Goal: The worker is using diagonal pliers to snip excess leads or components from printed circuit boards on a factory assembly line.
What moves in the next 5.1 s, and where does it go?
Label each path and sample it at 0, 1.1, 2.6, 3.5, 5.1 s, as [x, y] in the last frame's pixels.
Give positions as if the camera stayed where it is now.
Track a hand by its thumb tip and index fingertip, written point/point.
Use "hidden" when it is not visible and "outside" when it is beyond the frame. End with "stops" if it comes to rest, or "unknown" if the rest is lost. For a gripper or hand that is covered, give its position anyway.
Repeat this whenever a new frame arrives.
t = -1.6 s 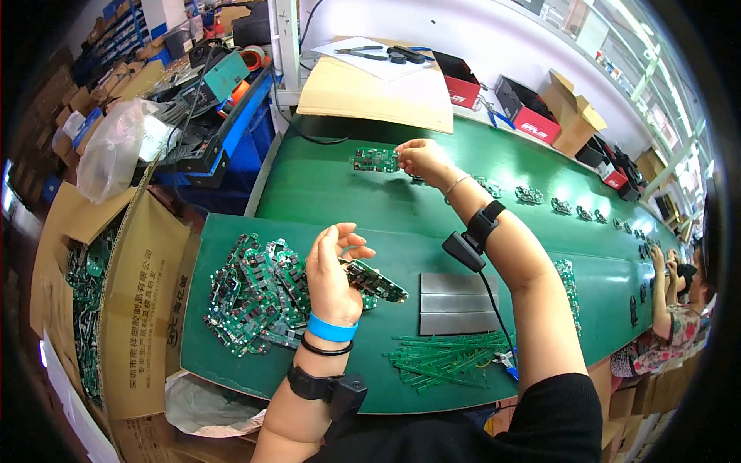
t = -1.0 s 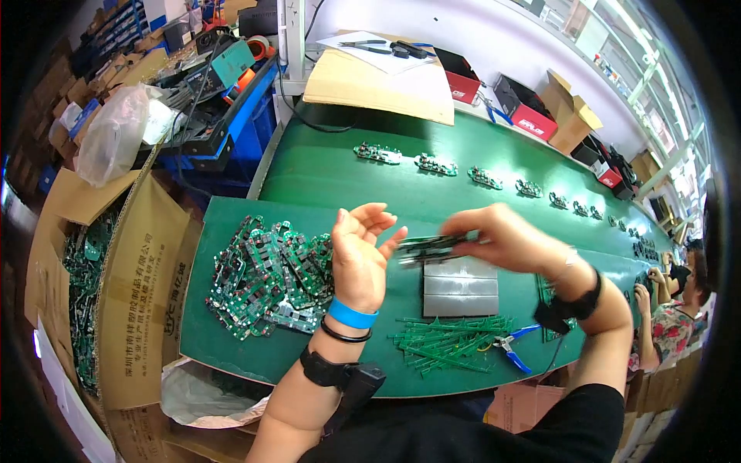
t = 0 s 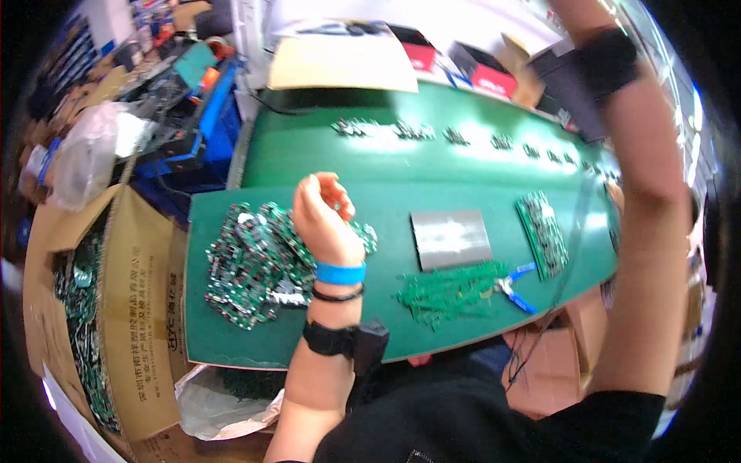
blue-handled diagonal pliers: [513, 286] [513, 286] [522, 272] [477, 260] [474, 274]
green four-board circuit panel: [543, 234] [543, 234] [410, 274] [429, 298] [406, 305]
left hand: [308, 176]/[330, 178] [337, 168]/[358, 177] [387, 257]/[424, 246] [428, 284]/[432, 260] [365, 285]/[414, 261]
right hand: outside [541, 227]/[546, 195] [531, 292]/[516, 268] [489, 277]/[493, 238] [486, 291]/[488, 257]

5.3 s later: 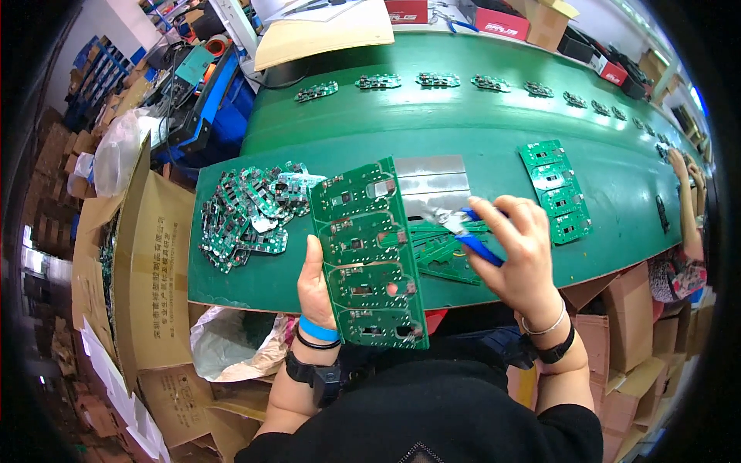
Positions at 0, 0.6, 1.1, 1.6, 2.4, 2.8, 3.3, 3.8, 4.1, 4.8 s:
blue-handled diagonal pliers: [461, 226] [429, 246] [432, 242] [445, 234] [428, 254] [421, 256] [421, 255] [421, 253] [432, 248] [447, 229]
green four-board circuit panel: [368, 255] [386, 247] [386, 246] [365, 257] [373, 224] [373, 224] [373, 223] [370, 222] [367, 226] [359, 240]
left hand: [312, 233]/[371, 213] [337, 229]/[390, 215] [330, 228]/[388, 216] [311, 230]/[365, 207] [316, 195]/[379, 182] [316, 197]/[377, 184] [315, 197]/[374, 183] [312, 196]/[374, 180] [304, 202]/[371, 187] [297, 213]/[356, 185]
right hand: [476, 253]/[477, 204] [455, 267]/[444, 216] [459, 264]/[448, 215] [464, 257]/[460, 211] [455, 278]/[444, 226] [450, 278]/[435, 227] [446, 278]/[434, 225] [452, 277]/[433, 227] [458, 273]/[447, 224] [463, 248]/[465, 204]

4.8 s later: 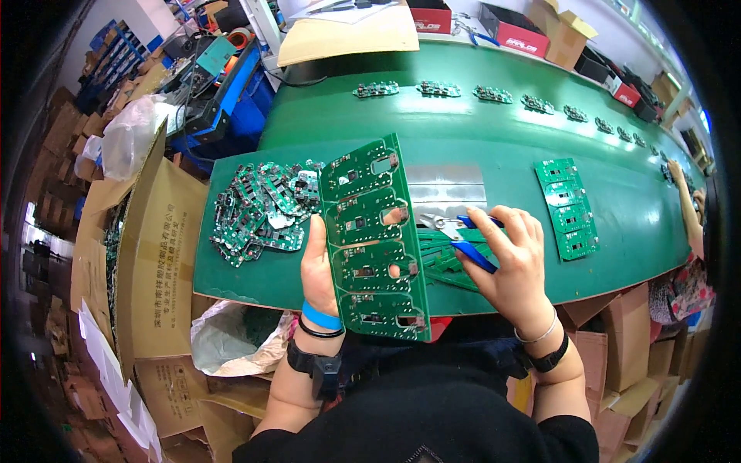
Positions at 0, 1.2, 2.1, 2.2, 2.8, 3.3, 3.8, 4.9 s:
blue-handled diagonal pliers: [457, 234] [431, 269] [462, 233] [462, 234] [512, 273] [502, 262] stops
green four-board circuit panel: [374, 240] [371, 202] [377, 249] [377, 249] [375, 252] [405, 276] [447, 152] [428, 154]
left hand: [317, 211]/[374, 188] [315, 170]/[375, 161] [324, 218]/[388, 199] [325, 217]/[390, 199] [326, 219]/[392, 207] [341, 225]/[418, 224] [441, 152]/[444, 129] [443, 137]/[434, 124]
right hand: [470, 253]/[476, 212] [460, 292]/[442, 244] [476, 255]/[480, 212] [476, 256]/[480, 212] [519, 294]/[528, 252] [465, 255]/[472, 250] [450, 258]/[453, 254] [481, 147]/[486, 129]

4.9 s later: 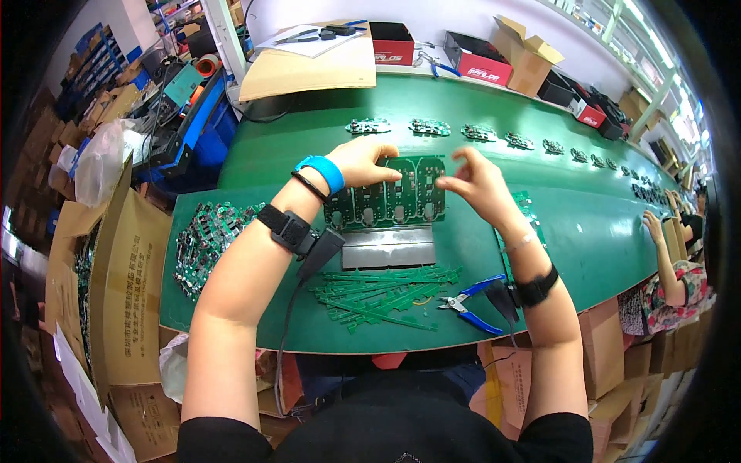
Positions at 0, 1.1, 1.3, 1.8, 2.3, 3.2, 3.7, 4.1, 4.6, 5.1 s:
green four-board circuit panel: [384, 193] [375, 205] [375, 207] [374, 205] [376, 205] hidden hidden hidden hidden hidden
small green circuit board: hidden hidden hidden hidden hidden [418, 178] [425, 209] [430, 249] [401, 209] [373, 216]
pair of small green circuit boards: hidden hidden hidden hidden hidden [336, 183] [334, 184] [331, 185] [343, 229] [344, 253]
green notched panel edge strip: hidden hidden hidden hidden hidden [378, 197] [365, 206] [373, 227] [404, 266] [404, 266]
left hand: [400, 177]/[392, 162] [360, 148]/[377, 183] [367, 207]/[371, 195] [363, 209]/[360, 196] [367, 205]/[361, 193] [339, 155]/[339, 157] [337, 155]/[338, 147] [324, 158]/[327, 156] [332, 163]/[368, 184] [358, 202]/[371, 199]
right hand: [438, 186]/[444, 167] [415, 203]/[412, 190] [404, 200]/[404, 188] [404, 201]/[402, 186] [406, 200]/[404, 187] [409, 151]/[410, 162] [410, 175]/[400, 155] [414, 226]/[409, 212] [387, 186]/[377, 178] [320, 182]/[336, 163]

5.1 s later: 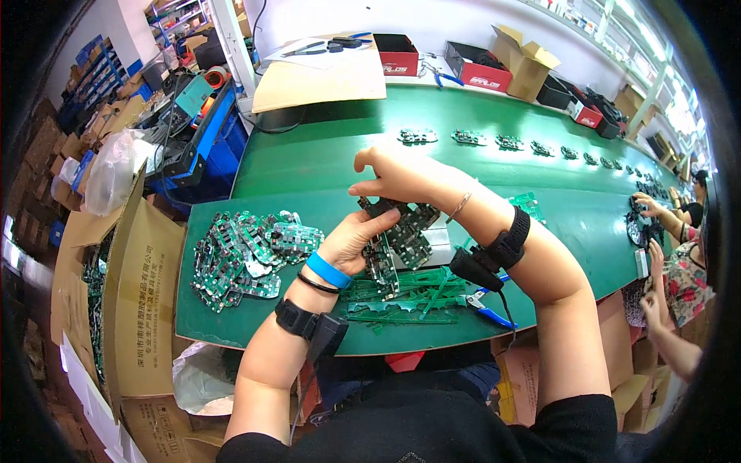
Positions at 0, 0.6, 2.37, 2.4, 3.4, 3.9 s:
small green circuit board: [408, 226] [387, 186] [347, 120] [345, 117] [357, 139] [357, 139]
small green circuit board: hidden [371, 201] [283, 191] [284, 191] [340, 24] [294, 145]
pair of small green circuit boards: [381, 264] [396, 250] [318, 223] [319, 225] hidden hidden
left hand: [395, 212]/[405, 209] [391, 199]/[391, 192] [266, 185]/[284, 178] [269, 185]/[288, 178] [293, 187]/[284, 188] [282, 191]/[267, 189]
right hand: [354, 192]/[368, 173] [404, 198]/[415, 199] [361, 115]/[358, 107] [358, 118]/[356, 111] [383, 19]/[362, 6] [304, 140]/[303, 135]

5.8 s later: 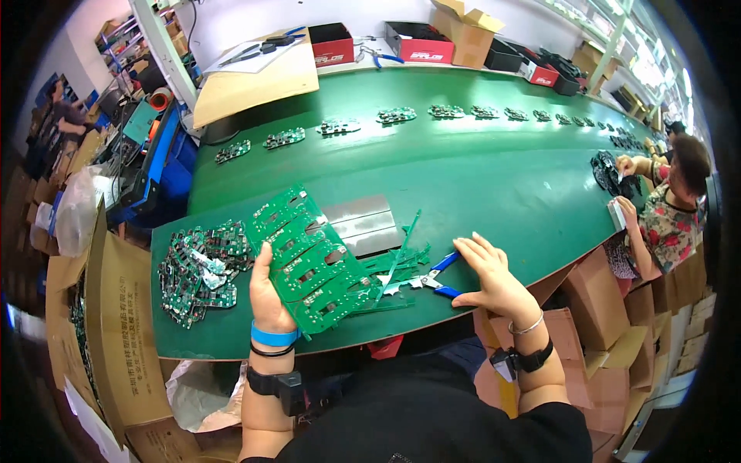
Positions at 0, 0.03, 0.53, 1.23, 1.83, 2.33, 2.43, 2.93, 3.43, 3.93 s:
blue-handled diagonal pliers: [437, 279] [438, 281] [464, 263] [364, 254] [362, 256] [362, 255] [362, 255] [359, 254] [386, 248] [368, 270]
green four-board circuit panel: [310, 260] [306, 263] [295, 276] [320, 301] [318, 302] [319, 301] [319, 300] [318, 300] [299, 303] [289, 305]
left hand: [268, 241]/[304, 224] [263, 243]/[301, 226] [257, 264]/[300, 242] [296, 283]/[318, 260] [306, 287]/[324, 265] [308, 286]/[325, 265] [308, 286]/[325, 263] [306, 286]/[325, 266] [269, 284]/[310, 267] [257, 283]/[305, 260]
right hand: [453, 303]/[456, 238] [455, 302]/[457, 242] [473, 277]/[470, 248] [387, 270]/[372, 225] [390, 271]/[371, 225] [392, 268]/[373, 225] [391, 269]/[373, 225] [390, 267]/[371, 227] [401, 263]/[393, 226] [384, 283]/[372, 248]

